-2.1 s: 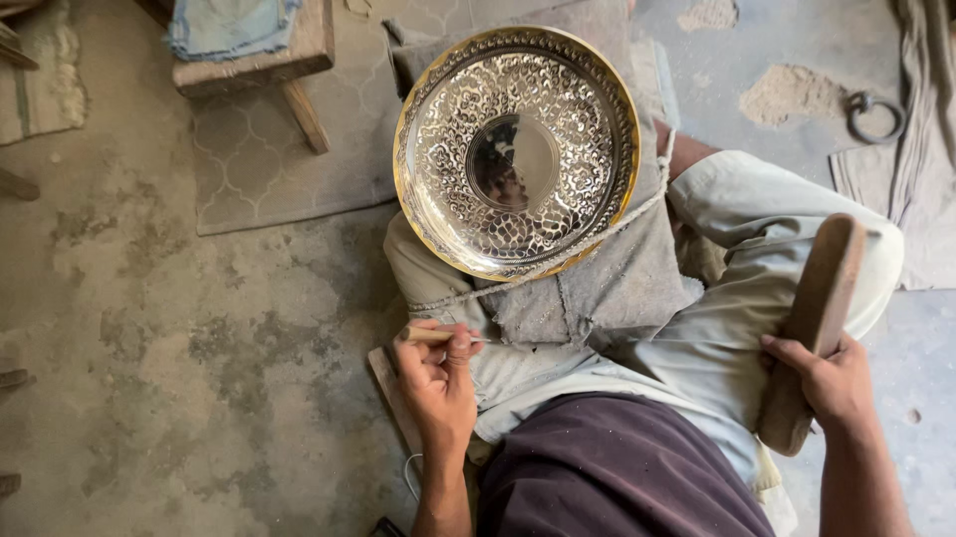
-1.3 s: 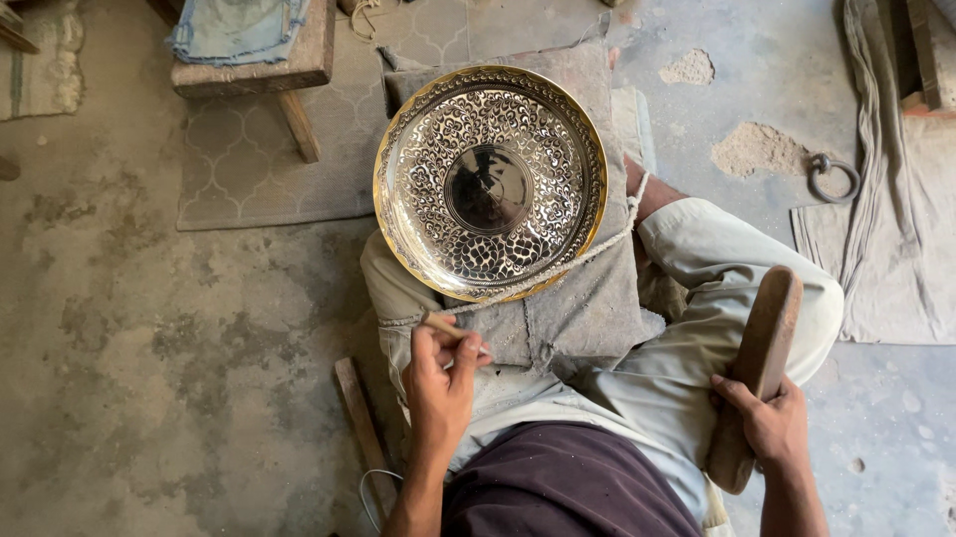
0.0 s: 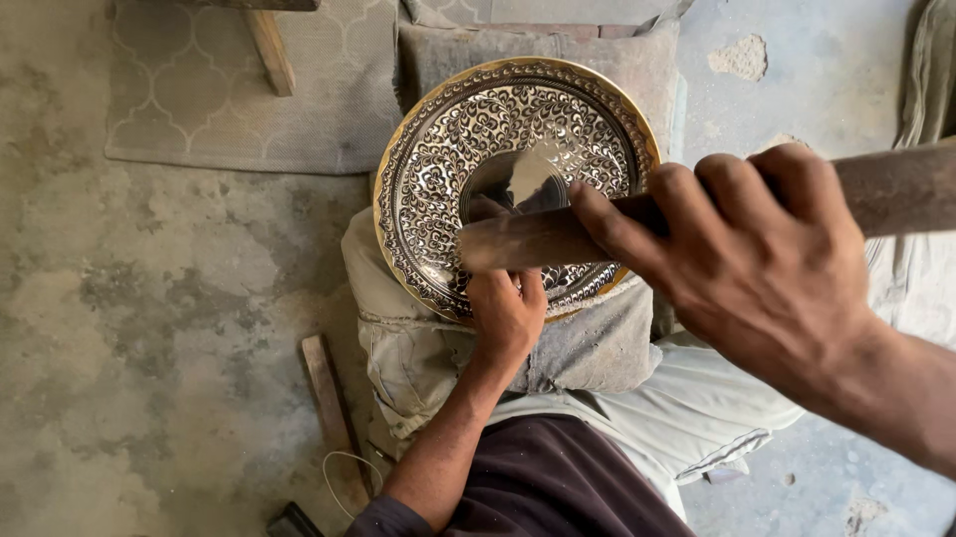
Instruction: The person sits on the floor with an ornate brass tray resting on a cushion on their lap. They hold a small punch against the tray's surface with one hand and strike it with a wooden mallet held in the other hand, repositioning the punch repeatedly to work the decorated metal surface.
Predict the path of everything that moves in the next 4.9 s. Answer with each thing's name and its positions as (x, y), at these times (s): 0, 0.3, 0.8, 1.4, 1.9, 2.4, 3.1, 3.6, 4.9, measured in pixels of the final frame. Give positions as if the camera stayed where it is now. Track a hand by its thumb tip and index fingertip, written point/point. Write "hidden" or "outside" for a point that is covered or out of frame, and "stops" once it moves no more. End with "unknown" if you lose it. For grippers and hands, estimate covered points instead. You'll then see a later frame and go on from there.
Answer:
long flat wooden mallet: (717, 206) (651, 223) (694, 235) (623, 258) (662, 208) (621, 217) (659, 217) (688, 250) hidden
left hand: (531, 251)/(518, 238) (535, 250)/(524, 242) (532, 257)/(525, 239) (543, 263)/(529, 243) (538, 254)/(527, 257) (536, 262)/(528, 250) (537, 256)/(527, 252) (528, 265)/(511, 248) (531, 339)/(527, 319)
right hand: (659, 223)/(576, 189) (650, 229)/(578, 186) (645, 243)/(578, 200) (651, 263)/(603, 194) (643, 210)/(598, 177) (626, 203)/(596, 160) (624, 220)/(623, 190) (688, 263)/(690, 221) (731, 251)/(761, 239)

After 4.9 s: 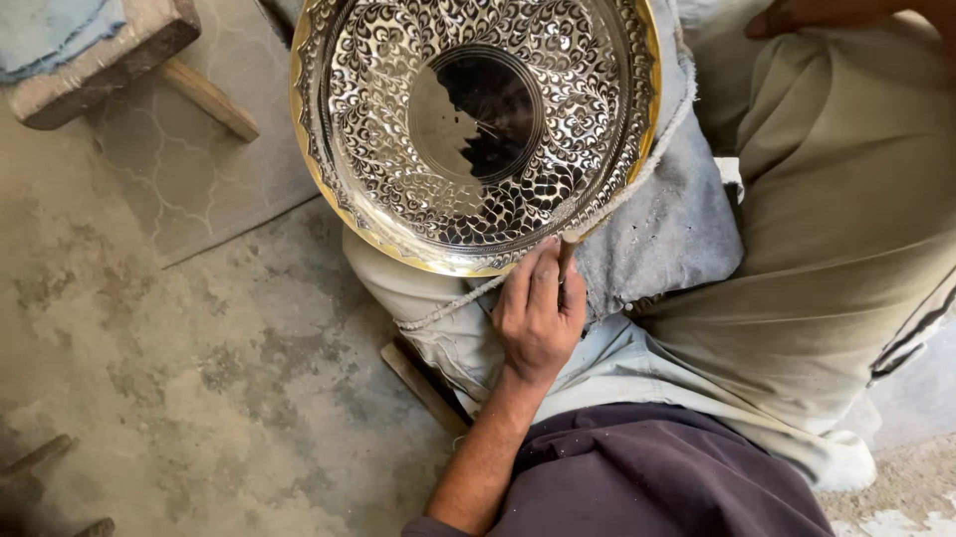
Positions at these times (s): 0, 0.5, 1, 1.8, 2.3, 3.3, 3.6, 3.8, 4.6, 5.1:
small engraving punch: (566, 261) (560, 253) (458, 272) (501, 154) (508, 162) hidden hidden hidden hidden (488, 158)
long flat wooden mallet: hidden hidden hidden outside (572, 18) (615, 54) (549, 73) (565, 81) (581, 61) (639, 37)
left hand: (570, 259)/(553, 239) (565, 259)/(550, 240) (497, 268)/(468, 256) (539, 149)/(519, 152) (534, 155)/(515, 155) (533, 154)/(519, 166) (531, 156)/(517, 159) (530, 154)/(517, 166) (535, 158)/(523, 168) (530, 145)/(510, 153)
right hand: (794, 25)/outside outside (776, 5)/outside outside outside (728, 24)/outside (643, 8)/outside (668, 21)/outside (705, 31)/outside outside

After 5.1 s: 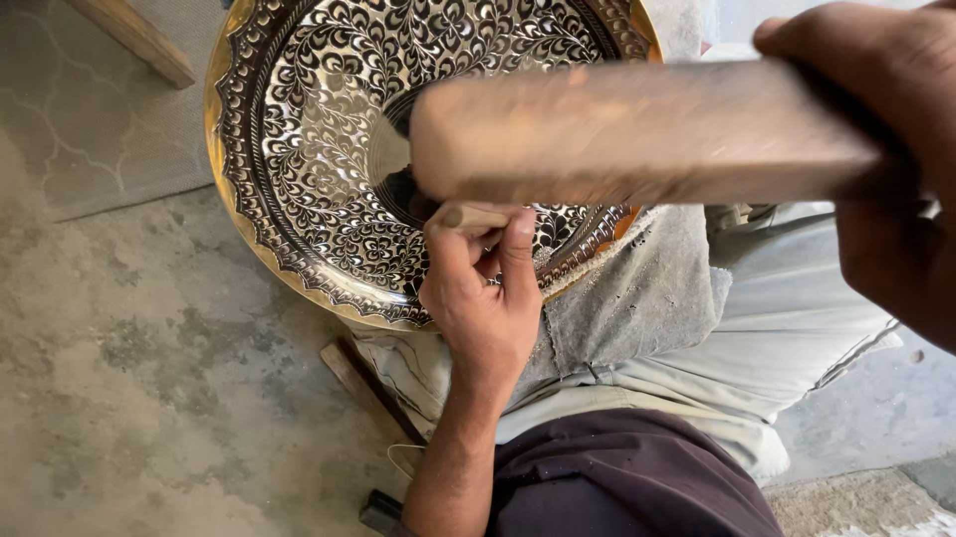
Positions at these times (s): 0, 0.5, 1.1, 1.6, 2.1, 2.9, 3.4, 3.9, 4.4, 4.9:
small engraving punch: (478, 218) (518, 204) (522, 206) (521, 197) hidden hidden (545, 187) (533, 196) (541, 195) (543, 192)
long flat wooden mallet: (687, 134) (856, 49) (676, 127) (661, 99) (683, 137) (697, 146) (726, 120) (817, 83) (853, 85) (858, 102)
left hand: (530, 214)/(504, 215) (551, 207)/(528, 206) (549, 205)/(528, 201) (544, 209)/(523, 210) (544, 203)/(526, 188) (546, 207)/(522, 198) (566, 196)/(543, 161) (560, 210)/(538, 189) (564, 212)/(544, 179) (565, 210)/(546, 174)
right hand: (882, 146)/(772, 46) (856, 118)/(753, 16) (825, 109)/(736, 10) (844, 130)/(781, 37) (857, 135)/(755, 41) (844, 156)/(770, 75) (828, 158)/(781, 94) (819, 149)/(801, 106) (811, 143)/(804, 114) (795, 139)/(793, 124)

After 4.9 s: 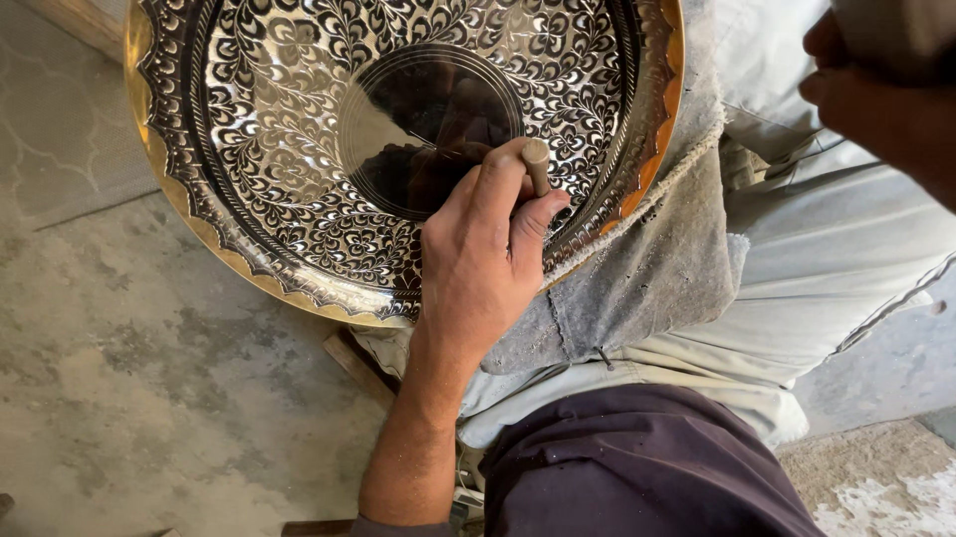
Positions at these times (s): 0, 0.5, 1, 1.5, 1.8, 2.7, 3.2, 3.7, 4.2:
small engraving punch: (539, 172) (542, 170) (547, 174) (540, 176) (580, 174) (577, 176) (588, 174) (588, 178) (582, 185)
long flat wooden mallet: (896, 36) (840, 37) (732, 89) (791, 58) (760, 136) (764, 108) (861, 112) (836, 126) (749, 172)
left hand: (565, 191)/(541, 151) (565, 191)/(542, 152) (568, 191)/(552, 149) (565, 193)/(541, 160) (579, 198)/(577, 149) (576, 214)/(580, 146) (580, 213)/(588, 149) (575, 215)/(592, 150) (569, 212)/(580, 153)
right hand: (821, 84)/(818, 67) (827, 100)/(816, 78) (835, 114)/(818, 92) (849, 124)/(830, 96) (837, 139)/(807, 107) (836, 141)/(801, 97) (837, 149)/(799, 99) (820, 169)/(791, 116) (815, 212)/(793, 159)

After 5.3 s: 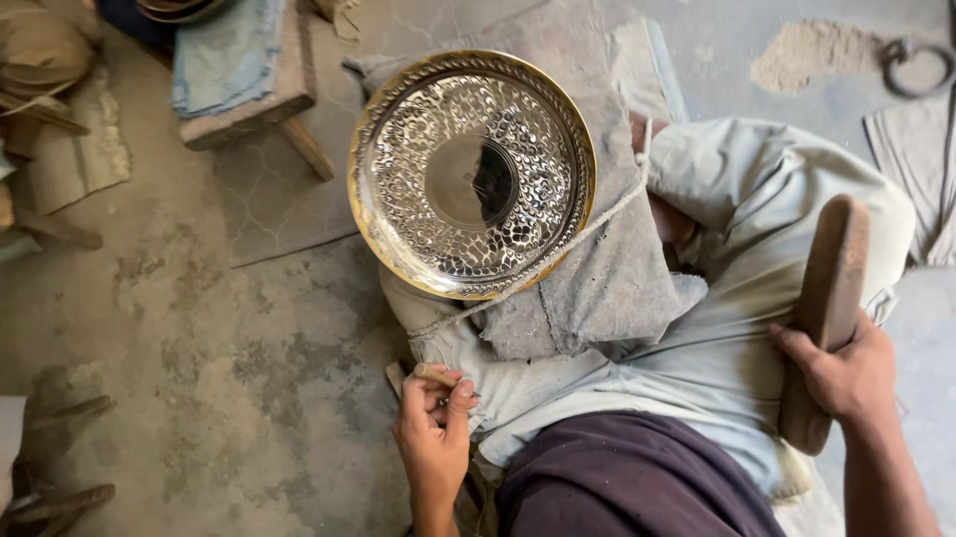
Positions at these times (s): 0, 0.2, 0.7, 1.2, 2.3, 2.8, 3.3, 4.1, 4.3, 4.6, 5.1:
ornate round brass tray: (472, 176) (472, 176) (497, 183) (535, 197) (528, 198) (520, 188) (537, 191) (528, 184) stops
small engraving punch: (442, 377) (433, 369) (411, 286) (441, 304) (490, 282) (495, 233) (485, 212) (465, 168) (556, 221) (613, 258) (623, 260)
long flat wooden mallet: (825, 322) (824, 331) (790, 357) (715, 263) (649, 182) (635, 165) (647, 194) (737, 238) (785, 253) (804, 257) (790, 273)
left hand: (465, 379)/(449, 370) (457, 373)/(436, 364) (432, 268)/(392, 239) (460, 318)/(448, 297) (511, 287)/(495, 281) (520, 229)/(504, 226) unknown
right hand: (778, 328)/(798, 325) (778, 330)/(801, 322) (746, 356)/(760, 342) (685, 271)/(669, 234) (642, 234)/(664, 195) (632, 217)/(654, 179) (648, 247)/(681, 146) (690, 270)/(722, 238) (733, 292)/(770, 255) (764, 317)/(811, 263) (761, 337)/(788, 266)

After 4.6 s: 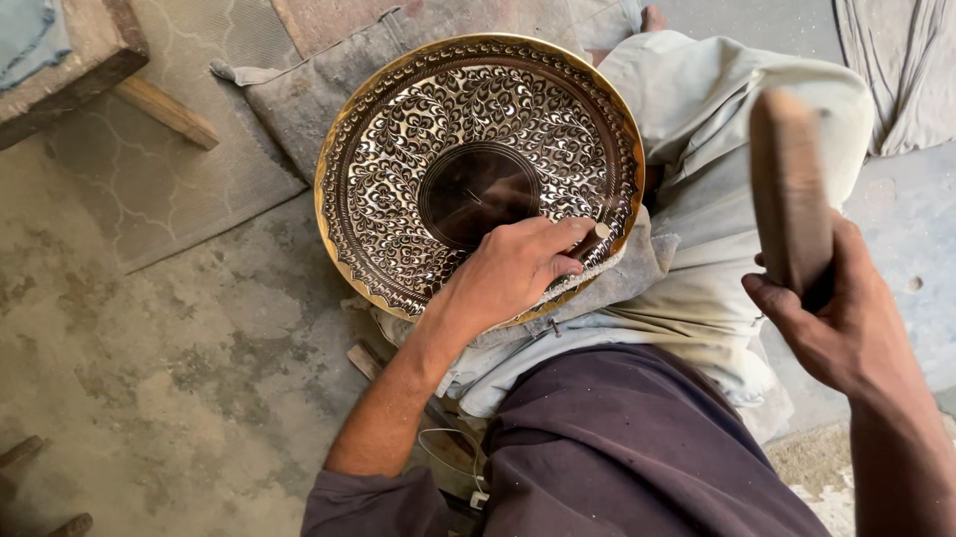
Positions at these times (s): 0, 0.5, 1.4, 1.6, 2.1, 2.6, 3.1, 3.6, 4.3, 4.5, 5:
long flat wooden mallet: (796, 212) (786, 238) (722, 278) (719, 280) (778, 275) (806, 251) (727, 242) (739, 232) (802, 221) (801, 223) (744, 277)
left hand: (581, 266)/(591, 225) (575, 260)/(595, 233) (576, 262)/(597, 231) (575, 266)/(596, 236) (567, 261)/(596, 237) (568, 250)/(597, 219) (578, 249)/(602, 216) stops
right hand: (754, 285)/(802, 216) (752, 309)/(784, 233) (751, 325)/(789, 253) (754, 328)/(774, 255) (731, 325)/(768, 261) (770, 303)/(807, 279) (747, 275)/(754, 244) (742, 277)/(762, 224) (733, 281)/(760, 229) (737, 286)/(763, 233) (742, 293)/(768, 239)

